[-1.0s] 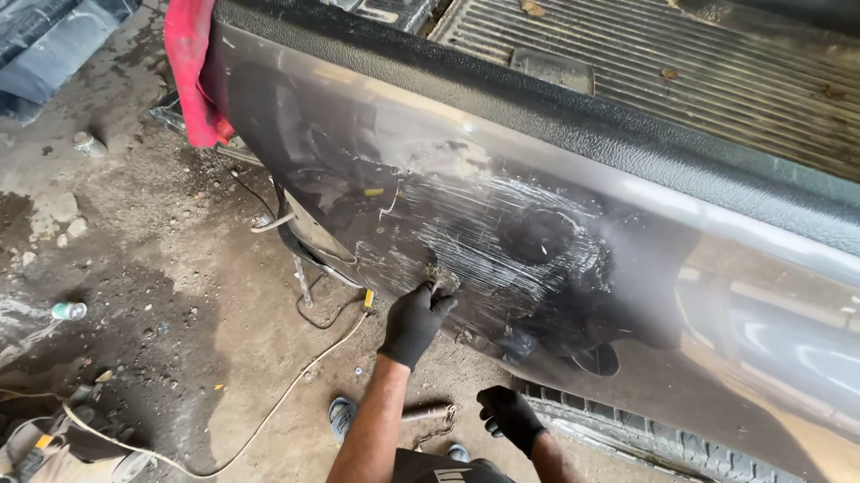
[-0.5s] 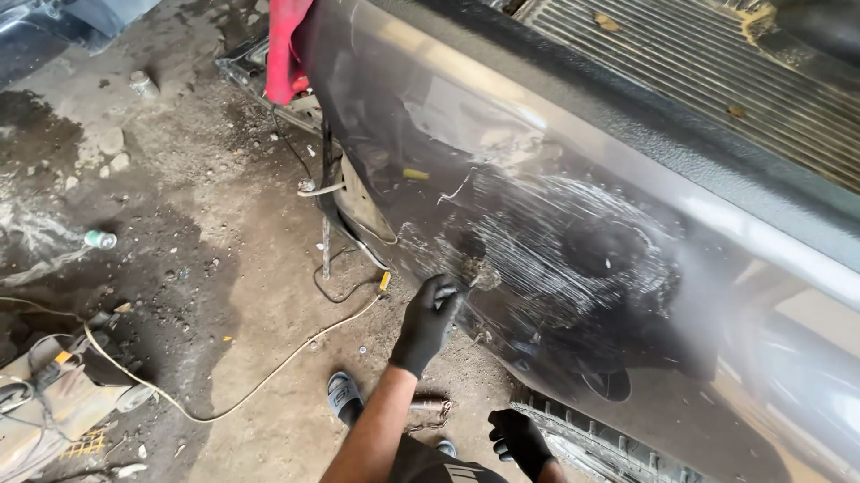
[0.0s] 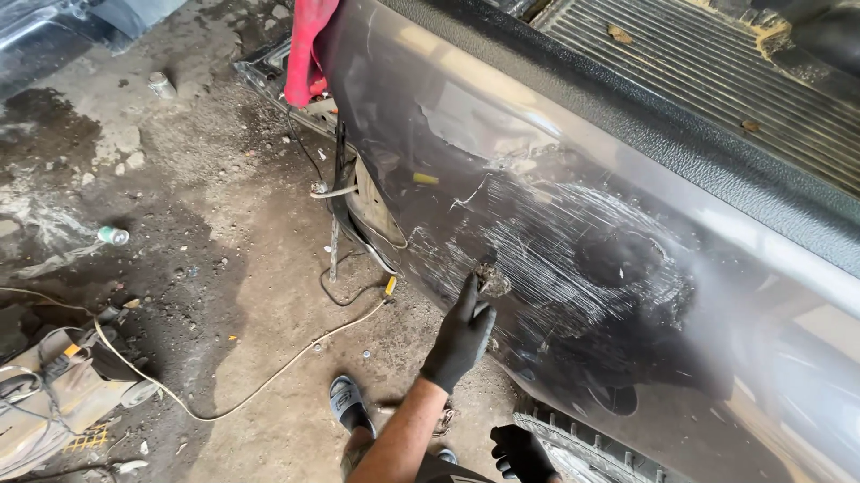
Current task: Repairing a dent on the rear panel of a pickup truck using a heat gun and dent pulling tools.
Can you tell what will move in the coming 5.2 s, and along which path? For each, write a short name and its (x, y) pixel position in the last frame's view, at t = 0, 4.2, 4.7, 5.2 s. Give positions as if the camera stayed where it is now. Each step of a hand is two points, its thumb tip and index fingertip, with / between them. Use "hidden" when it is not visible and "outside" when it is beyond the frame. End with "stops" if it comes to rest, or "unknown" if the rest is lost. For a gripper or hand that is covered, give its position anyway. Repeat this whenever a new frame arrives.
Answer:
left hand: (491, 309)/(468, 275) (451, 283)/(462, 241) (480, 289)/(461, 253) (487, 286)/(478, 246)

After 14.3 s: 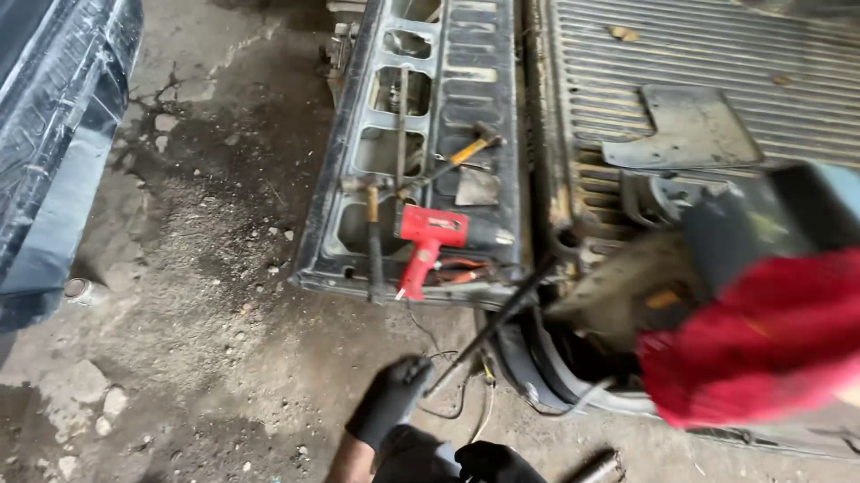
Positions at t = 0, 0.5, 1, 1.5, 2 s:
left hand: (429, 372)/(427, 377) (376, 211)/(368, 200) (376, 211)/(372, 205) (417, 412)/(411, 408) (516, 464)/(503, 456)

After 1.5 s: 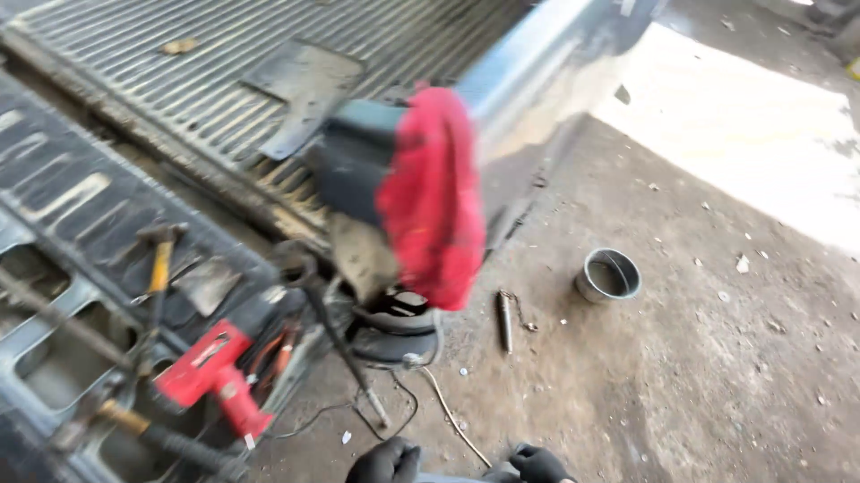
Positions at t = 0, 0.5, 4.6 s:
slide hammer dent puller with chain and hook: (508, 321) (508, 321) (650, 287)
left hand: (416, 451)/(409, 453) (501, 373)/(490, 379) (718, 201)/(702, 204)

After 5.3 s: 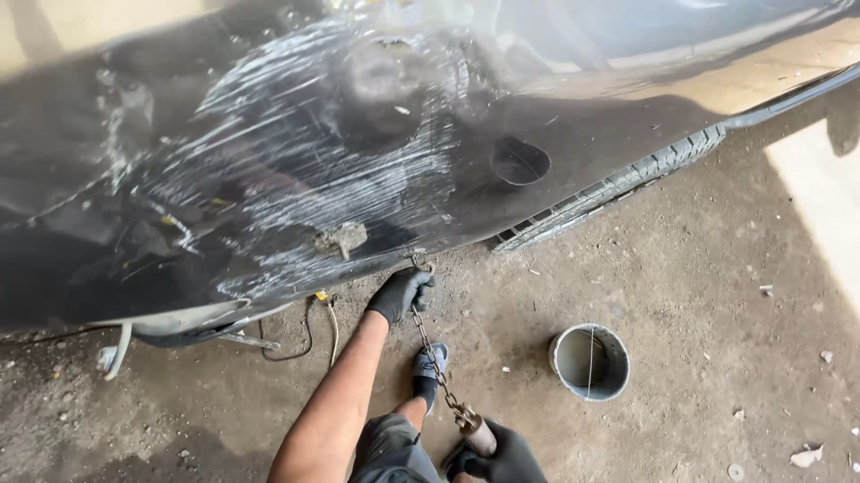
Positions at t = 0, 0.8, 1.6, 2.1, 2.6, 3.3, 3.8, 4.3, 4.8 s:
red cloth rag: hidden hidden outside outside (348, 418) (400, 308) (460, 250) (460, 245) (456, 238)
slide hammer dent puller with chain and hook: (465, 419) (466, 430) (498, 414) (515, 406) (518, 408) (520, 409) (520, 433) (517, 425) (517, 422)
left hand: (429, 275)/(430, 283) (420, 258)/(432, 262) outside outside (334, 355)/(334, 331) (397, 311)/(400, 304) (458, 251)/(460, 245) (445, 235)/(434, 230) (458, 236)/(442, 231)
right hand: (472, 460)/(470, 431) (469, 474)/(479, 452) unknown

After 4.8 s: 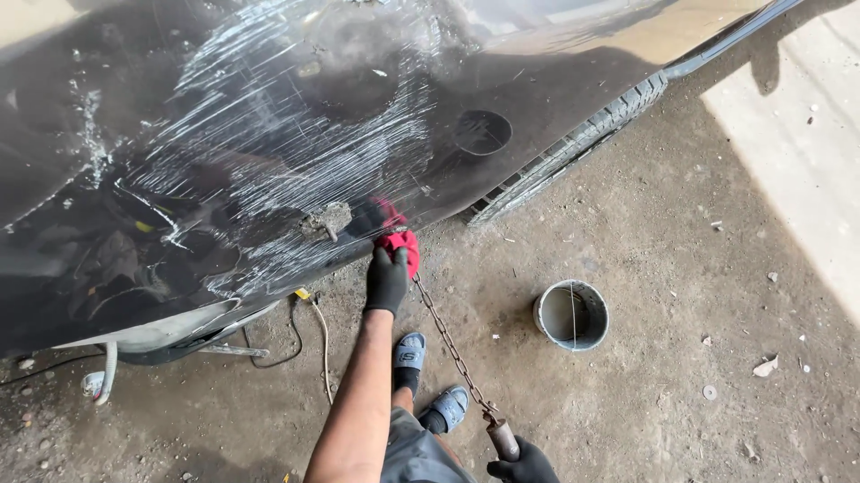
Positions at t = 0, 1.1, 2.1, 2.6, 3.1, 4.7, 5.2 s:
red cloth rag: (400, 250) (401, 252) (395, 253) (404, 269) (392, 279) (395, 256) (387, 253)
slide hammer dent puller with chain and hook: (494, 423) (492, 414) (439, 343) (481, 417) (482, 422) (466, 406) (407, 325)
left hand: (404, 246)/(388, 243) (412, 242)/(403, 248) (401, 241)/(398, 255) (409, 256)/(404, 247) (388, 269)/(391, 264) (402, 241)/(401, 236) (385, 236)/(381, 230)
right hand: (492, 466)/(500, 447) (492, 456)/(496, 435) (439, 379)/(444, 355) unknown

